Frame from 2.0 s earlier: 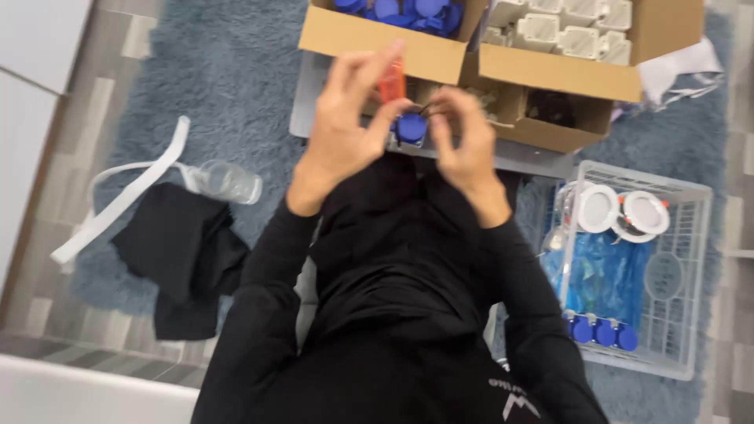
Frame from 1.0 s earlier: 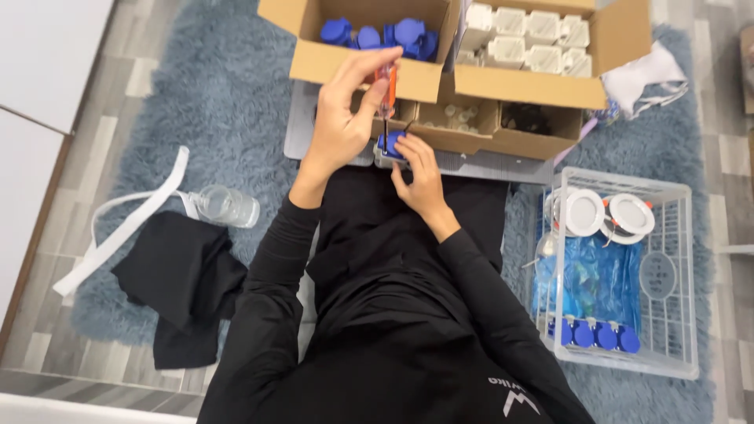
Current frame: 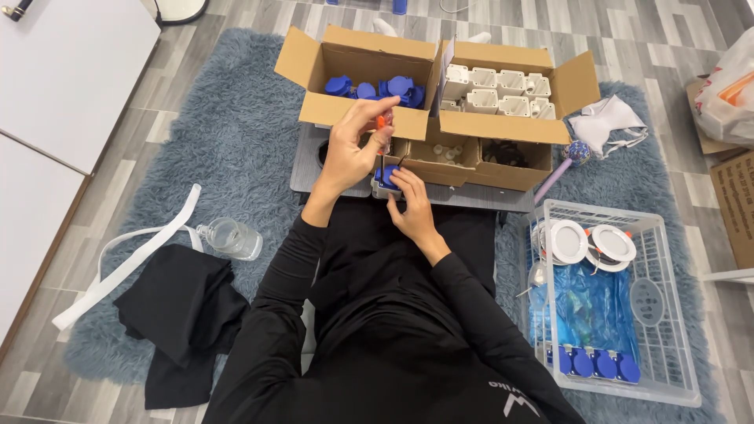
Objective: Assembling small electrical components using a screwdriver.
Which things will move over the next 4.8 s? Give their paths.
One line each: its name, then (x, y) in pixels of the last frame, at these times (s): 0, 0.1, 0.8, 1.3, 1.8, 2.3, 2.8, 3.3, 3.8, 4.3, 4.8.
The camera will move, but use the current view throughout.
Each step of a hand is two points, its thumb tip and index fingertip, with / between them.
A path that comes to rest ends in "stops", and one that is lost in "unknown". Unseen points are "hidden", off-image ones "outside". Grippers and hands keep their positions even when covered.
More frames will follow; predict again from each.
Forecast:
left hand: (393, 126)/(396, 98) (387, 121)/(398, 96) (400, 123)/(397, 96) (396, 122)/(397, 95) (394, 125)/(397, 96) (384, 116)/(398, 92) (379, 112)/(389, 88) (375, 116)/(391, 94) (374, 114)/(386, 92) (392, 124)/(385, 92) (392, 122)/(390, 93)

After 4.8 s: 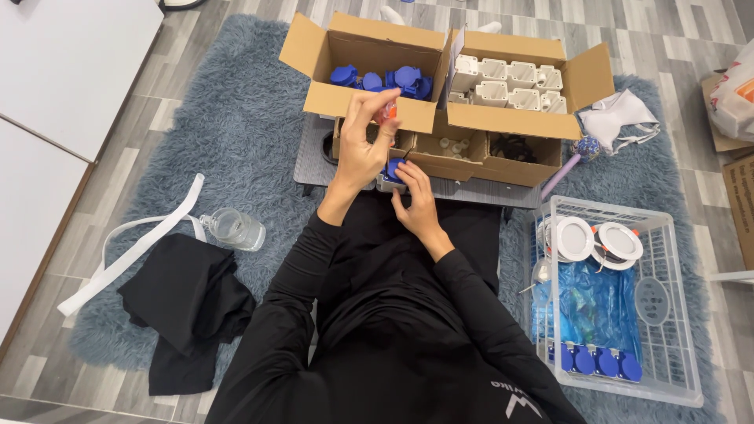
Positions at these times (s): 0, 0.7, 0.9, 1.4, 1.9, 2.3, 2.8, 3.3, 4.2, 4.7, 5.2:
orange-handled screwdriver: (389, 114) (393, 118) (390, 126) (390, 128) (392, 122) (391, 120) (392, 120) (398, 122) (392, 257) (375, 244) hidden
white socket box with blue lid: (392, 173) (392, 174) (392, 173) (393, 173) (393, 173) (393, 174) (393, 174) (396, 174) (395, 181) (416, 202) (404, 227)
left hand: (400, 117)/(399, 87) (401, 123)/(402, 92) (382, 113)/(400, 90) (388, 115)/(399, 94) (410, 126)/(407, 94) (405, 123)/(402, 93) (403, 124)/(404, 92) (411, 132)/(411, 93) (388, 253)/(405, 261) (383, 264)/(395, 243) (381, 204)/(409, 209)
right hand: (394, 187)/(394, 168) (395, 186)/(395, 168) (395, 186)/(395, 167) (394, 186)/(395, 168) (394, 187)/(394, 168) (394, 187)/(394, 168) (394, 187)/(394, 168) (394, 187)/(394, 168) (390, 198)/(390, 165) (406, 215)/(420, 185) (402, 243)/(411, 215)

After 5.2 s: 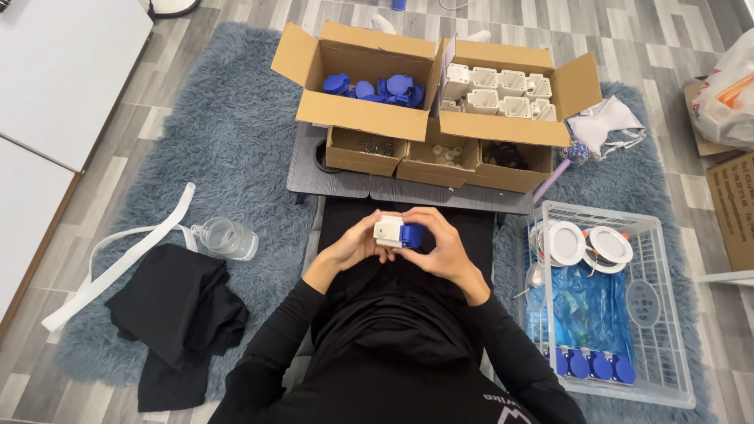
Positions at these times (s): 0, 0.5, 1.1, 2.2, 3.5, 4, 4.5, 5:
white socket box with blue lid: (398, 232) (408, 227) (404, 227) (404, 222) (401, 222) (408, 220) (402, 223) (415, 216)
left hand: (374, 209)/(402, 214) (392, 237)/(400, 210) (381, 211)/(403, 217) (395, 233)/(400, 207) (394, 223)/(402, 205) (413, 248)/(414, 218) (395, 221)/(412, 219) (416, 258)/(418, 214)
right hand: (396, 248)/(405, 220) (413, 237)/(416, 209) (402, 249)/(409, 219) (400, 250)/(416, 204) (403, 246)/(419, 210) (422, 231)/(421, 211) (404, 252)/(408, 226) (421, 237)/(424, 215)

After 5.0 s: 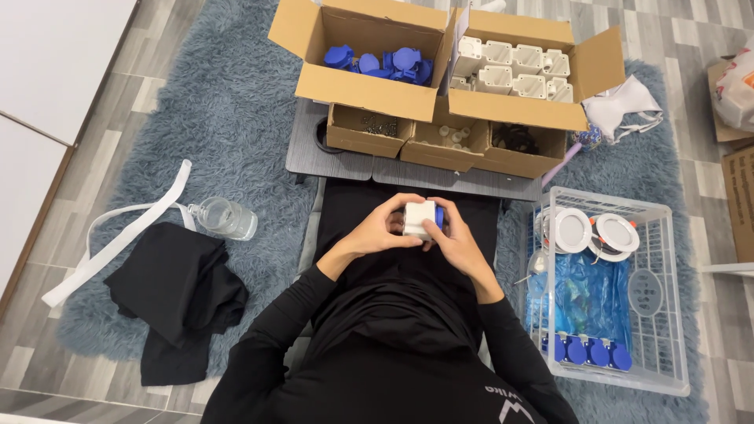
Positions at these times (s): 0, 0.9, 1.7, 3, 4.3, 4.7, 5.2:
white socket box with blue lid: (423, 219) (475, 223) (663, 328) (631, 357) stops
left hand: (421, 245)/(423, 200) (433, 246)/(437, 216) (426, 254)/(438, 234) (490, 305)/(511, 315) (513, 105)/(505, 91) (387, 67)/(378, 57) (400, 79)/(406, 51)
right hand: (427, 223)/(430, 200) (439, 247)/(450, 207) (649, 339)/(660, 322) (576, 277)/(582, 264) (393, 231)/(391, 219) stops

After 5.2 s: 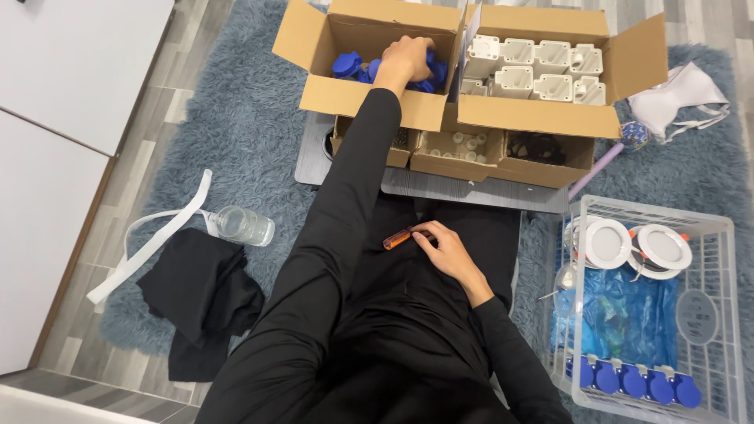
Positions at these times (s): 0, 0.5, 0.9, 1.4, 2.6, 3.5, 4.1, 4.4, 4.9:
blue socket cover with black terminal insert: (424, 61) (395, 35) (355, 160) (394, 194) (414, 187) (420, 188) (418, 186) stops
left hand: (424, 77)/(431, 46) (407, 47)/(401, 1) (395, 169)/(375, 145) (420, 206)/(405, 190) (424, 205)/(411, 195) (428, 204)/(413, 193) (424, 206)/(409, 194) (419, 221)/(415, 200) (418, 207)/(419, 198)
right hand: (416, 237)/(413, 232) (431, 234)/(429, 224) (548, 155)/(543, 159) (522, 144)/(546, 155) (640, 372)/(653, 371) outside (565, 329)/(567, 333) (497, 257)/(499, 257) (445, 208)/(447, 195)

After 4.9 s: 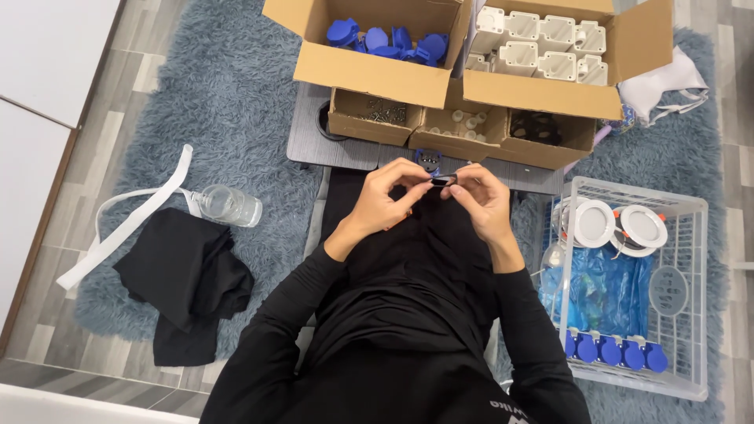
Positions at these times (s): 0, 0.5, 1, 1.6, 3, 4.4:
blue socket cover with black terminal insert: (426, 161) (426, 161) (426, 161) (433, 178) (430, 183) (428, 185)
thin black rubber gasket: (442, 180) (436, 188) (435, 181) (432, 180) (431, 186) (428, 190)
left hand: (428, 186)/(430, 177) (426, 192)/(428, 185) (424, 181)/(427, 182) (420, 175)/(423, 178) (419, 192)/(419, 193) (430, 207)/(419, 171)
right hand: (453, 187)/(454, 174) (449, 188)/(449, 185) (444, 181)/(443, 179) (441, 176)/(441, 175) (442, 193)/(439, 191) (438, 201)/(436, 198)

